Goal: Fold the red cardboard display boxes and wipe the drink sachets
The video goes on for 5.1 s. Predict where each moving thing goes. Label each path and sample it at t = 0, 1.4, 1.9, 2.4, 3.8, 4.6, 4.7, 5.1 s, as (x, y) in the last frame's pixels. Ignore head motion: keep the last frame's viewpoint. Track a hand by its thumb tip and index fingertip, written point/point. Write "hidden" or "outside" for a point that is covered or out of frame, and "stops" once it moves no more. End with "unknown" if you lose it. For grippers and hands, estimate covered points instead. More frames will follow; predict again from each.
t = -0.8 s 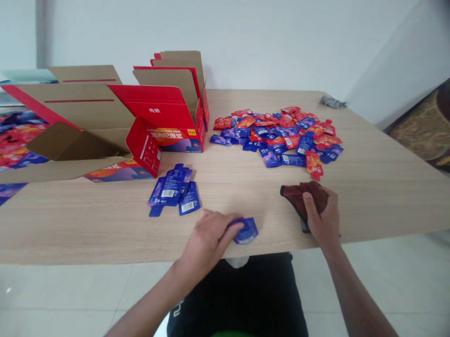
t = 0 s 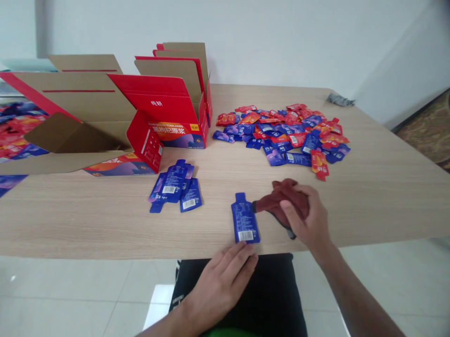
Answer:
brown wiping cloth: (283, 203) (238, 198) (239, 189) (238, 212) (234, 196) (303, 214) stops
blue drink sachet: (244, 220) (241, 222) (241, 220) (243, 232) (242, 223) (245, 222) (243, 222) (239, 222)
left hand: (248, 273)/(257, 258) (237, 260)/(251, 249) (244, 262)/(252, 250) (245, 264)/(251, 250) (246, 264)/(251, 251) (241, 210)/(233, 198) (242, 210)/(235, 197) (244, 211)/(241, 206)
right hand: (280, 206)/(288, 192) (236, 202)/(237, 190) (237, 195)/(238, 184) (238, 216)/(238, 204) (233, 202)/(234, 191) (303, 211)/(317, 202) stops

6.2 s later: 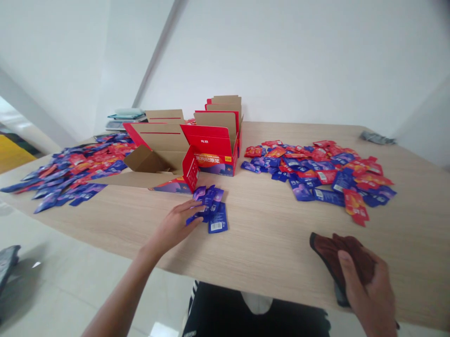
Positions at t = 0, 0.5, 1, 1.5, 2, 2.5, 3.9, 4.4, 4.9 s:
brown wiping cloth: (340, 258) (337, 257) (344, 262) (355, 264) (328, 251) (310, 223) (283, 248) (310, 211) (348, 237)
blue drink sachet: (300, 189) (300, 189) (300, 181) (292, 227) (288, 258) (288, 254) (289, 273) (288, 255) (293, 260)
left hand: (201, 218)/(206, 207) (207, 221)/(210, 213) (323, 214)/(318, 196) (303, 265)/(304, 251) (286, 308)/(292, 284) (282, 298)/(293, 285) (279, 296)/(291, 286) (297, 311)/(294, 284) (303, 250)/(295, 237)
right hand: (340, 253)/(358, 250) (341, 253)/(353, 247) (351, 262)/(361, 255) (362, 265)/(371, 258) (326, 256)/(334, 242) (307, 227)/(309, 215) (289, 251)/(292, 236) (311, 214)/(317, 204) (354, 237)/(370, 231)

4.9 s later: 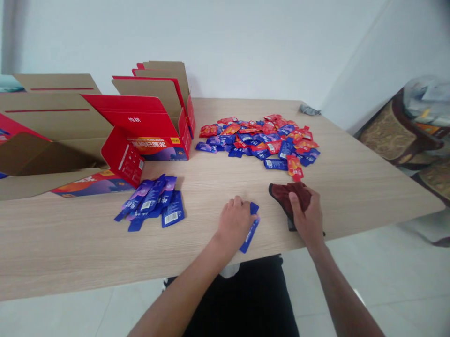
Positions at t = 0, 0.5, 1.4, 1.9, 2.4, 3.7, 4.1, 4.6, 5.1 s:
brown wiping cloth: (288, 198) (292, 198) (243, 210) (230, 229) (238, 210) (253, 183) (274, 198) (278, 198) (279, 199)
blue drink sachet: (250, 228) (250, 209) (238, 230) (237, 207) (237, 231) (238, 224) (240, 223) (209, 266) (141, 199)
left hand: (256, 218)/(249, 209) (248, 218)/(256, 218) (237, 269)/(247, 256) (234, 267)/(245, 258) (236, 268)/(244, 259) (243, 275)/(245, 257) (244, 272)/(246, 242) (197, 266)/(208, 251) (137, 207)/(150, 195)
right hand: (292, 196)/(302, 189) (296, 195)/(306, 189) (241, 216)/(243, 204) (234, 231)/(232, 219) (239, 214)/(241, 200) (252, 185)/(258, 175) (274, 196)/(285, 186) (280, 194)/(291, 187) (281, 194)/(292, 187)

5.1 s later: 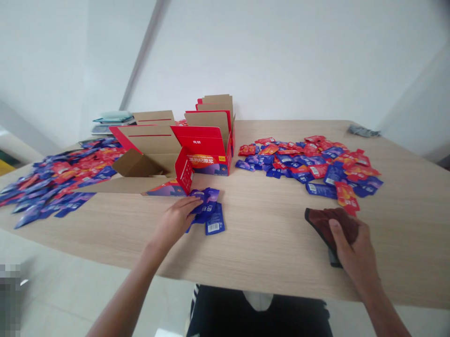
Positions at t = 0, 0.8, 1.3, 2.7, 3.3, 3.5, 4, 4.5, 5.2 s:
brown wiping cloth: (329, 228) (357, 244) hidden (284, 234) (284, 238) (294, 211) (285, 233) (325, 218) (354, 235)
blue drink sachet: (321, 190) (321, 190) (329, 187) (289, 261) (287, 266) (290, 248) (288, 261) (292, 242) (289, 245)
left hand: (194, 209)/(203, 201) (296, 221)/(297, 217) (329, 197)/(324, 185) (291, 294)/(298, 283) (289, 293)/(296, 283) (290, 293)/(297, 282) (289, 292)/(297, 282) (308, 271)/(300, 255) (302, 232)/(301, 231)
right hand: (332, 222)/(346, 217) (365, 242)/(377, 233) unknown

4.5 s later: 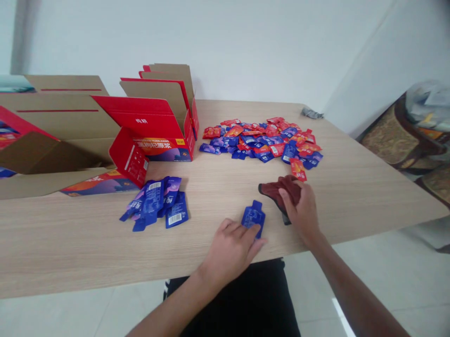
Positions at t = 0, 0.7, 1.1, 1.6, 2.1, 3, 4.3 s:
brown wiping cloth: (280, 194) (301, 204) (300, 204) (235, 227) (256, 190) (242, 214) (294, 202)
blue drink sachet: (252, 220) (252, 223) (250, 220) (248, 206) (245, 221) (244, 236) (249, 242)
left hand: (265, 244)/(259, 230) (261, 209)/(260, 209) (247, 252)/(255, 242) (248, 269)/(256, 258) (246, 269)/(255, 257) (246, 267)/(255, 257) (242, 271)/(251, 261)
right hand: (281, 193)/(290, 182) (306, 201)/(314, 196) (304, 200)/(313, 196) (240, 229)/(242, 216) (252, 197)/(256, 185) (241, 226)/(241, 215) (297, 198)/(307, 192)

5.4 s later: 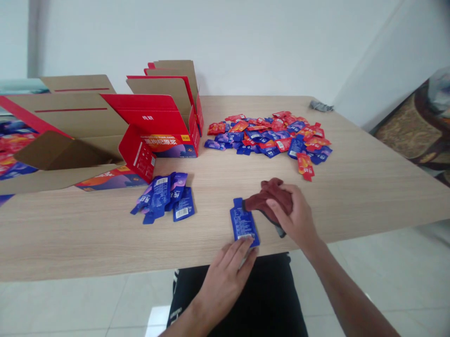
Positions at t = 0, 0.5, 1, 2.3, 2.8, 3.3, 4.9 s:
brown wiping cloth: (269, 200) (238, 192) (237, 218) (298, 211) (298, 210) (298, 211) (309, 212)
blue drink sachet: (243, 225) (244, 226) (245, 240) (239, 231) (172, 187) (165, 189) (165, 193)
left hand: (248, 265)/(257, 252) (247, 266)/(255, 252) (248, 266)/(255, 252) (247, 225)/(244, 204) (170, 192)/(184, 192) (149, 210)/(169, 201) (273, 155)/(271, 146)
right hand: (268, 206)/(275, 192) (237, 199)/(238, 188) (237, 229)/(236, 217) (296, 207)/(312, 201) (297, 208)/(311, 201) (296, 208)/(311, 201) (314, 209)/(320, 207)

